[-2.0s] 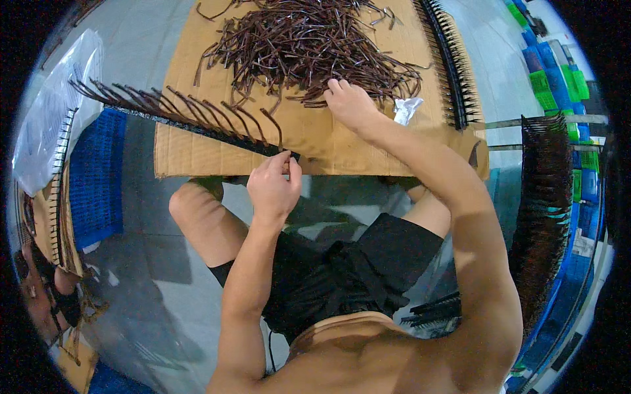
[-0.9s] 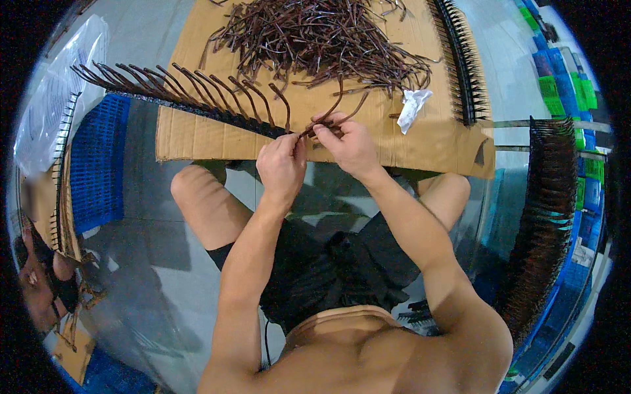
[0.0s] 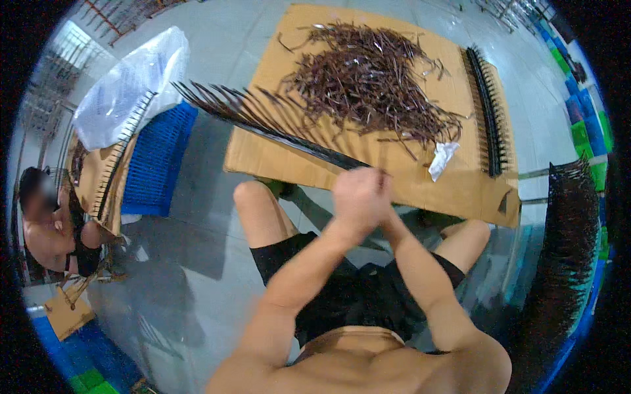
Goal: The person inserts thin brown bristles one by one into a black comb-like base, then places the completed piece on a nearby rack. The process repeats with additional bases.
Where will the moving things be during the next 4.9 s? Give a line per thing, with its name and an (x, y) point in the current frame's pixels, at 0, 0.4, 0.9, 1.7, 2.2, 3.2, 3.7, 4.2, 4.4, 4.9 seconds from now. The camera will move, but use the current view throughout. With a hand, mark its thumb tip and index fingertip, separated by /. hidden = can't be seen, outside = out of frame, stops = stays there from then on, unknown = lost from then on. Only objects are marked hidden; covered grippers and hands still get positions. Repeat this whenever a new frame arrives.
black comb base filled with brown bristles: (286, 139) (461, 195) (585, 219) hidden hidden hidden hidden hidden hidden hidden
long black spiked comb base: hidden hidden hidden hidden hidden (497, 109) (489, 101) (488, 95) (431, 111) (344, 175)
thin brown bristle: (383, 177) (574, 237) hidden hidden hidden hidden hidden hidden hidden hidden
left hand: (387, 178)/(378, 180) (321, 180)/(316, 170) (466, 151)/(467, 141) unknown
right hand: (359, 171)/(352, 163) (482, 206)/(481, 193) unknown

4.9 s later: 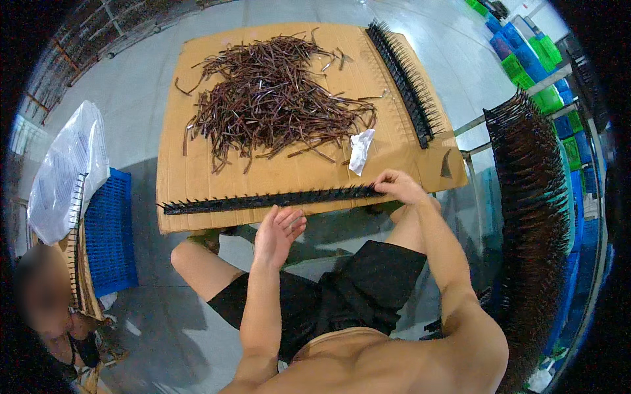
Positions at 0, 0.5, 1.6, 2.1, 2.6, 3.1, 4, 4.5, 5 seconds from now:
long black spiked comb base: (273, 200) (281, 196) (301, 194) (313, 190) (308, 193) (294, 192) (291, 190) (305, 189) (298, 192)
crumpled white tissue: (360, 152) (373, 144) (390, 98) stops
thin brown bristle: hidden hidden hidden hidden hidden (267, 170) (208, 173) (182, 181) (189, 175)
left hand: (268, 206)/(288, 209) (184, 205)/(172, 198) (217, 194)/(217, 194) (222, 189)/(222, 187) (222, 195)/(222, 195) (210, 194)/(207, 195) (208, 193)/(208, 196) (208, 195)/(205, 195) (219, 194)/(215, 194)
right hand: (375, 188)/(375, 186) (367, 150)/(372, 155) (286, 125)/(249, 116) (282, 94)/(262, 88) (284, 107)/(271, 100) (270, 160)/(271, 157) (203, 184)/(204, 178) (199, 199)/(198, 185) (294, 173)/(305, 173)

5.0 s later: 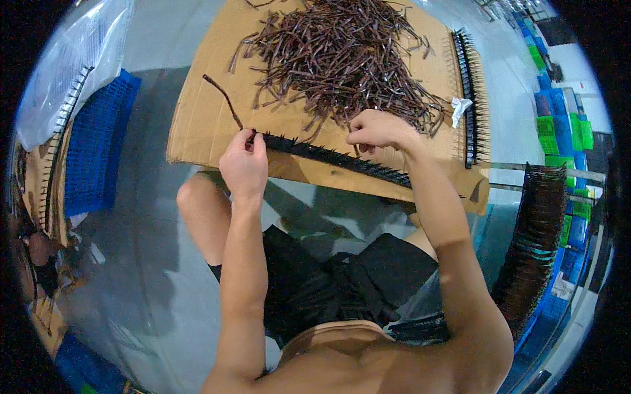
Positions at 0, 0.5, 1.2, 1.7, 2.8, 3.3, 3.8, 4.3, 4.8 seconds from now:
long black spiked comb base: (353, 164) (355, 163) (352, 162) (348, 161) (339, 158) (338, 158) (346, 160) (349, 159) (327, 153)
thin brown bristle: (227, 99) (226, 98) (220, 103) (221, 93) (206, 96) (206, 94) (207, 92) (209, 91) (193, 88)
thin brown bristle: (353, 136) (269, 103) (261, 109) (247, 93) (230, 92) (231, 90) (232, 89) (233, 88) (216, 85)
thin brown bristle: hidden hidden hidden hidden (248, 95) (249, 92) (250, 90) (250, 90) (232, 87)
thin brown bristle: hidden hidden hidden hidden hidden (309, 112) (277, 104) (262, 92) (252, 91)
right hand: (353, 142)/(363, 146) (258, 116)/(266, 110) (255, 120)/(262, 115) (339, 90)/(338, 81) (326, 94)/(319, 88) (306, 107)/(313, 106) (266, 121)/(275, 113) (265, 126)/(270, 116) (303, 87)/(300, 82)

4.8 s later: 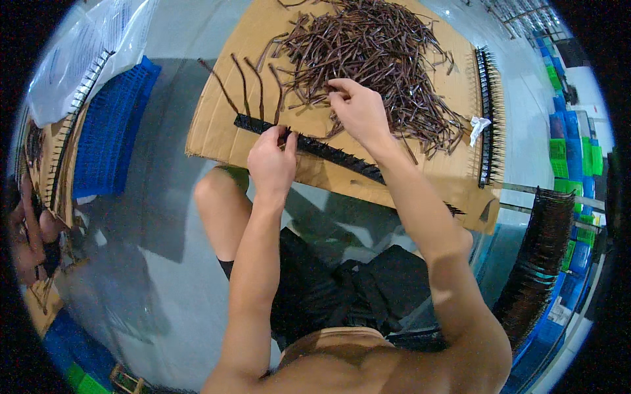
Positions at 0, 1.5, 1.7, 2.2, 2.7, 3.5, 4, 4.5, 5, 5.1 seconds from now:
long black spiked comb base: (350, 162) (352, 165) (350, 165) (357, 165) (334, 155) stops
thin brown bristle: (220, 82) (217, 82) (216, 81) (211, 85) (196, 75) (191, 80) (195, 79) stops
thin brown bristle: (244, 81) (240, 81) (240, 79) (232, 82) (215, 72) (210, 76) (213, 75) (217, 71) stops
thin brown bristle: (260, 85) (257, 84) (257, 83) (249, 84) (231, 74) (224, 78) (228, 78) (233, 72) stops
thin brown bristle: (280, 91) (279, 87) (278, 86) (271, 93) (250, 77) (243, 83) (248, 84) (252, 78) stops
thin brown bristle: hidden (315, 114) (307, 107) (297, 103) (277, 88) (270, 92) (274, 93) (278, 88) stops
left hand: (290, 132)/(284, 130) (299, 136)/(295, 135) (299, 141)/(294, 140) (293, 140)/(289, 137) (289, 133)/(282, 129) (290, 132)/(286, 130) (294, 138)/(288, 136) (304, 136)/(297, 132) stops
right hand: (333, 93)/(330, 87) (304, 130)/(307, 119) (290, 132)/(291, 110) (276, 130)/(279, 108) (367, 101)/(365, 96) (294, 127)/(295, 115) (356, 119)/(356, 111) (317, 120)/(321, 114) stops

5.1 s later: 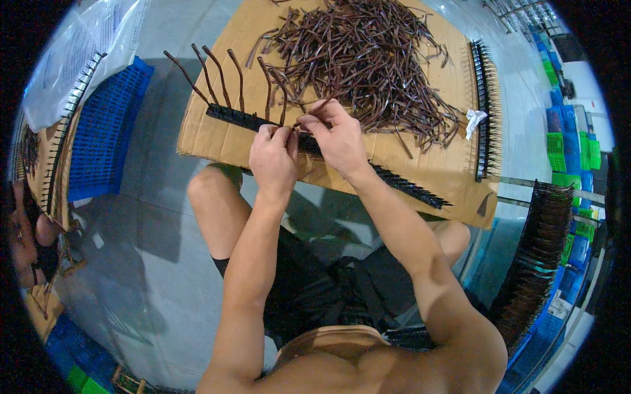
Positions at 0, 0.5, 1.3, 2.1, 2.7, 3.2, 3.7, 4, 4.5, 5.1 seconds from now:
long black spiked comb base: (327, 152) (330, 153) (327, 152) (314, 145) (315, 148) (313, 145) (306, 144) (306, 145) (297, 142) (298, 144)
thin brown bristle: (185, 74) (187, 75) (189, 73) (174, 72) (171, 74) (168, 80) (163, 72) (166, 67) (155, 73) (151, 74)
thin brown bristle: (205, 69) (207, 70) (208, 68) (193, 67) (190, 70) (186, 74) (179, 66) (181, 62) (169, 68) (164, 67)
thin brown bristle: (221, 71) (223, 72) (223, 69) (206, 67) (203, 70) (199, 75) (191, 67) (193, 64) (178, 68) (173, 68)
thin brown bristle: (241, 75) (242, 76) (243, 75) (226, 73) (222, 74) (218, 79) (207, 70) (211, 67) (195, 70) (190, 70)
thin brown bristle: (269, 85) (270, 85) (271, 84) (252, 80) (248, 82) (244, 86) (232, 79) (235, 75) (217, 78) (212, 77)
thin brown bristle: (285, 94) (285, 94) (284, 91) (267, 86) (262, 88) (260, 94) (246, 86) (248, 82) (231, 83) (225, 83)
thin brown bristle: (315, 108) (295, 97) (294, 96) (281, 91) (276, 92) (274, 96) (261, 89) (262, 85) (243, 86) (239, 85)
thin brown bristle: hidden hidden hidden (314, 102) (314, 107) (298, 107) (284, 99) (285, 93) (267, 94) (261, 93)
thin brown bristle: hidden hidden hidden hidden hidden hidden (316, 110) (314, 111) (279, 102) (273, 101)
left hand: (293, 133)/(288, 131) (292, 133)/(287, 129) (292, 133)/(287, 129) (282, 122)/(273, 119) (292, 136)/(286, 132) (294, 131)/(287, 130) (292, 135)/(282, 134) (292, 135)/(288, 131) (281, 131)/(276, 131) (290, 134)/(285, 131)
right hand: (304, 119)/(309, 113) (294, 123)/(299, 114) (291, 133)/(290, 115) (311, 108)/(310, 104) (306, 119)/(309, 111) (306, 109)/(302, 102) (309, 114)/(309, 112) (304, 121)/(305, 115) (300, 106)/(295, 99) (309, 129)/(304, 121)

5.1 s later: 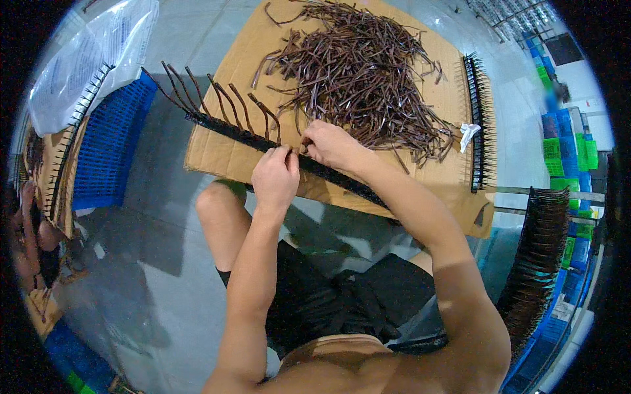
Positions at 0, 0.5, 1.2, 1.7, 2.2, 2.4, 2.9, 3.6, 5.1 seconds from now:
thin brown bristle: (161, 91) (159, 82) (160, 82) (164, 82) (160, 83) (157, 86) (162, 83) (159, 85) (154, 79)
thin brown bristle: (174, 85) (172, 80) (172, 78) (176, 77) (173, 78) (169, 81) (173, 79) (171, 80) (165, 74)
thin brown bristle: (182, 86) (181, 80) (181, 78) (184, 77) (182, 78) (177, 81) (181, 79) (179, 80) (172, 75)
thin brown bristle: (198, 89) (193, 83) (194, 81) (198, 79) (195, 80) (190, 84) (194, 81) (192, 83) (183, 76)
thin brown bristle: (219, 97) (213, 90) (214, 88) (216, 87) (215, 88) (210, 91) (214, 89) (211, 90) (201, 83)
thin brown bristle: (232, 102) (224, 97) (225, 93) (226, 93) (227, 95) (221, 98) (223, 93) (221, 95) (211, 88)
thin brown bristle: (245, 104) (236, 100) (236, 96) (238, 95) (238, 98) (233, 100) (234, 97) (233, 98) (221, 92)
thin brown bristle: (265, 113) (254, 109) (255, 105) (255, 103) (257, 106) (252, 108) (253, 105) (251, 107) (238, 98)
thin brown bristle: (276, 121) (266, 117) (267, 110) (269, 109) (269, 113) (265, 114) (266, 112) (263, 113) (250, 105)
thin brown bristle: hidden (283, 113) (304, 119) (278, 109) (281, 115) (278, 117) (278, 114) (277, 116) (263, 108)
thin brown bristle: hidden hidden hidden hidden hidden (322, 118) (307, 132) (295, 126) (279, 115)
left hand: (292, 153)/(288, 149) (282, 150)/(277, 148) (280, 150)/(277, 147) (280, 151)/(276, 152) (290, 157)/(283, 158) (293, 158)/(288, 157) (292, 156)/(288, 155) (302, 163)/(297, 161) (290, 155)/(286, 155)
right hand: (310, 148)/(306, 140) (301, 126)/(297, 120) (290, 139)/(293, 134) (277, 142)/(285, 136) (329, 121)/(325, 118) (324, 119)/(322, 112) (297, 153)/(300, 145) (328, 124)/(325, 117) (299, 148)/(307, 142)

